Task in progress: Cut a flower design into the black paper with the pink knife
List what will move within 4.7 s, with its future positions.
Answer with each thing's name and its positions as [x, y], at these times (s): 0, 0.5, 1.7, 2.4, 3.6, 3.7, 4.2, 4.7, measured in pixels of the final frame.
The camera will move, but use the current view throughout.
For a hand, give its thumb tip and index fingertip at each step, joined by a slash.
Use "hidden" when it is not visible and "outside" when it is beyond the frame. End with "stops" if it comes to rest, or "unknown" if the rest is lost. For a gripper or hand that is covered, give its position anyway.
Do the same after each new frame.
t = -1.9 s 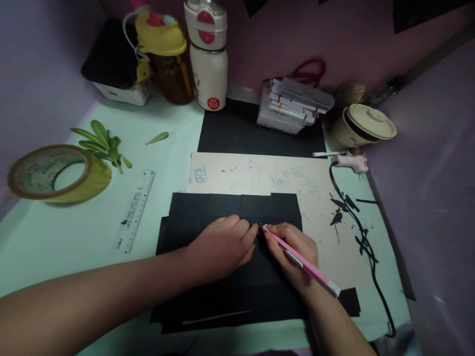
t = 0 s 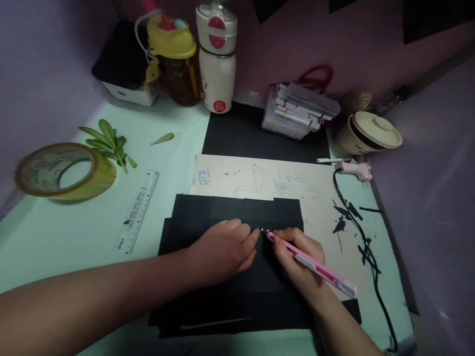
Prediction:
pink craft knife: [310, 263] [304, 264] [311, 272] [311, 260] [310, 250] [309, 251] [314, 254] [337, 249]
left hand: [256, 251]/[258, 232] [255, 250]/[257, 232] [254, 250]/[257, 232] [254, 251]/[256, 232] [256, 251]/[254, 234] [255, 251]/[253, 235] [251, 243]/[250, 235] [249, 240]/[250, 232]
right hand: [275, 238]/[274, 244] [273, 240]/[270, 244] [276, 244]/[276, 252] [275, 240]/[279, 250] [274, 235]/[275, 241] [274, 235]/[274, 240] [279, 238]/[278, 237] [308, 241]/[303, 235]

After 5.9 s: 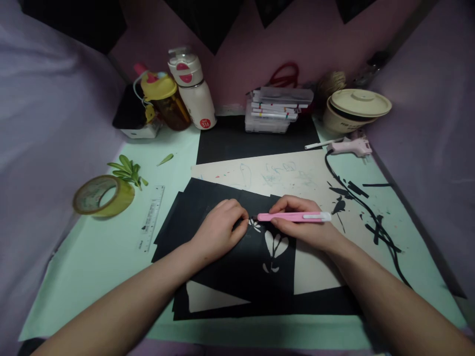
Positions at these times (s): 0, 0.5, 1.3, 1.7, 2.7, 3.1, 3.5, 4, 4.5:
pink craft knife: [292, 217] [288, 222] [286, 221] [287, 221] [287, 219] [291, 210] [287, 227] [365, 177] [317, 206]
left hand: [247, 219]/[247, 223] [248, 220]/[248, 224] [249, 221]/[249, 223] [249, 221]/[248, 225] [247, 221]/[247, 226] [247, 218]/[247, 223] [256, 233]/[259, 233] [239, 229]/[252, 225] [243, 226]/[248, 206]
right hand: [273, 221]/[272, 219] [269, 225]/[268, 223] [267, 224]/[268, 223] [268, 224]/[268, 222] [269, 222]/[269, 220] [274, 211]/[270, 202] [263, 231]/[263, 221] [347, 172]/[351, 162] [295, 202]/[294, 191]

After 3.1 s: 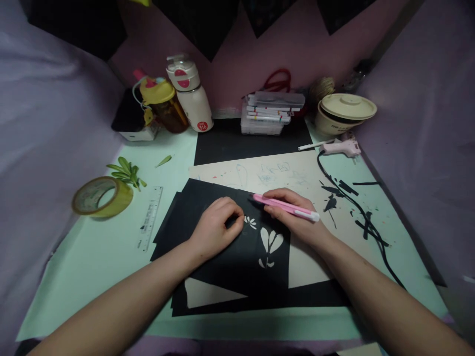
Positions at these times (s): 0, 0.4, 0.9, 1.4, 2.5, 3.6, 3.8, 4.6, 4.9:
pink craft knife: [284, 207] [280, 223] [351, 176] [307, 203] [296, 220] [288, 226] [279, 230] [275, 203] [269, 207]
left hand: [243, 216]/[243, 221] [252, 230]/[255, 229] [235, 227]/[248, 223] [240, 224]/[244, 205] [244, 225]/[246, 207] [243, 225]/[249, 208] [242, 224]/[247, 210] [239, 216]/[240, 204] [238, 215]/[239, 204]
right hand: [269, 208]/[265, 200] [258, 227]/[257, 218] [335, 171]/[339, 162] [288, 199]/[286, 189] [272, 214]/[264, 207] [271, 221]/[260, 212] [268, 223]/[257, 219] [271, 226]/[267, 188] [272, 218]/[263, 201]

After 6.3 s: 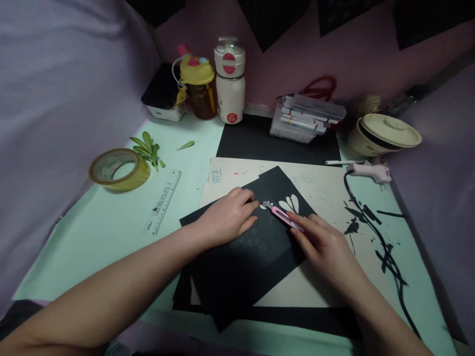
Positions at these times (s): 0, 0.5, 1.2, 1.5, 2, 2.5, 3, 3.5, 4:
black paper with flower cutouts: [249, 239] [249, 239] [249, 239] [249, 239] [249, 239] [249, 239] [244, 231] stops
left hand: [256, 218]/[259, 206] [256, 217]/[258, 206] [256, 217]/[259, 206] [256, 217]/[259, 206] [257, 217]/[259, 206] [257, 217]/[259, 206] [251, 212]/[261, 206] stops
right hand: [295, 229]/[287, 213] [294, 229]/[286, 214] [293, 230]/[284, 214] [292, 231]/[283, 215] [294, 231]/[284, 215] [294, 230]/[285, 214] [303, 232]/[288, 212] stops

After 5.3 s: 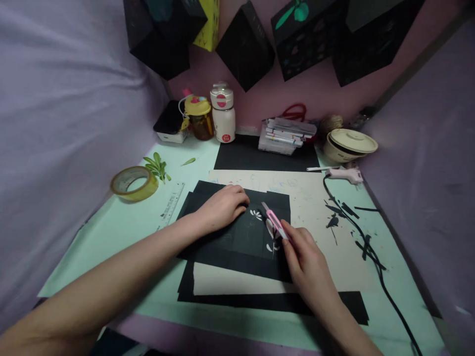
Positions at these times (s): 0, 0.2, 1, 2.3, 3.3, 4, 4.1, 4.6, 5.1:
pink craft knife: [276, 222] [269, 224] [270, 224] [262, 225] [271, 227] [269, 227] stops
right hand: [285, 241]/[278, 223] [281, 240]/[275, 223] [282, 239]/[273, 225] [275, 248]/[267, 229] [280, 244]/[273, 229] [279, 244]/[273, 228] stops

